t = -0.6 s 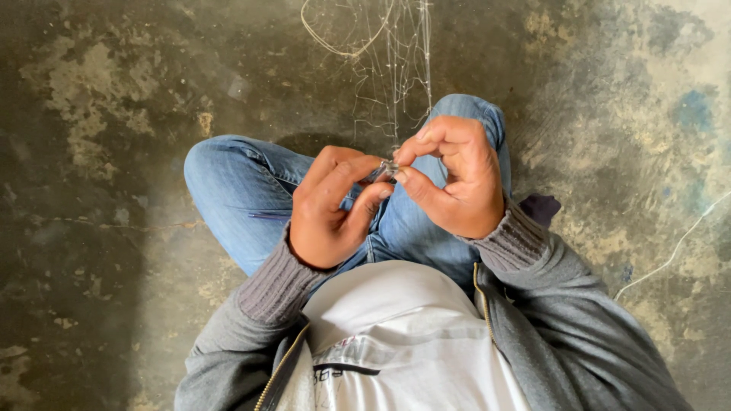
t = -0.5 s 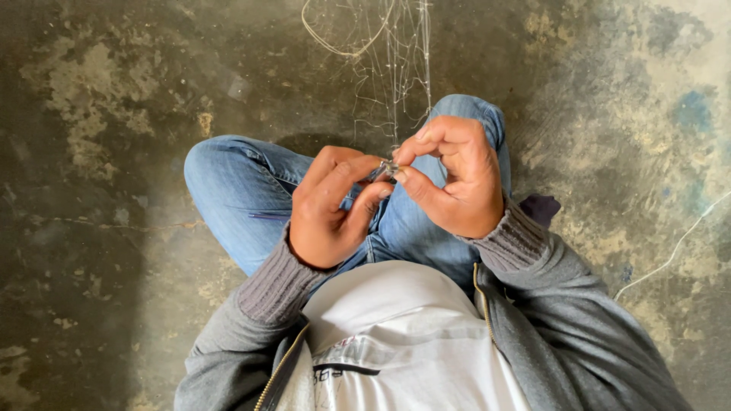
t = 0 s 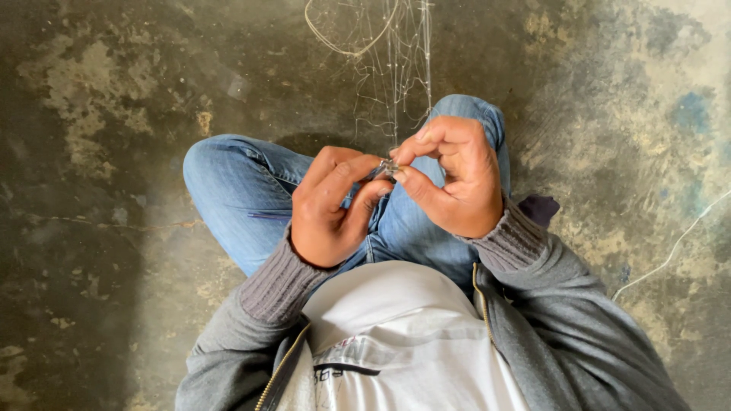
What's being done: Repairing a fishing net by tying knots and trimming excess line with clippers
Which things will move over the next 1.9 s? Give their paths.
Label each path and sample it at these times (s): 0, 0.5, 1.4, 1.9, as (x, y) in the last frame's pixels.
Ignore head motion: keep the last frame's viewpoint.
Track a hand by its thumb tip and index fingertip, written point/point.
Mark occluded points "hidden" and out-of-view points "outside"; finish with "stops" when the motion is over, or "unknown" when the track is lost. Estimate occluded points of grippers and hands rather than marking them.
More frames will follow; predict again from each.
metal nail clippers: (383, 170) (359, 170) (369, 154) (414, 148)
thin white fishing net: (396, 66) (422, 58) (441, 51) (458, 49)
left hand: (387, 183)/(385, 162) (365, 182)/(368, 166) (366, 159)/(393, 145) (418, 162)/(420, 142)
right hand: (399, 170)/(425, 136) (426, 162)/(454, 117) (438, 157)/(467, 102) (451, 160)/(482, 110)

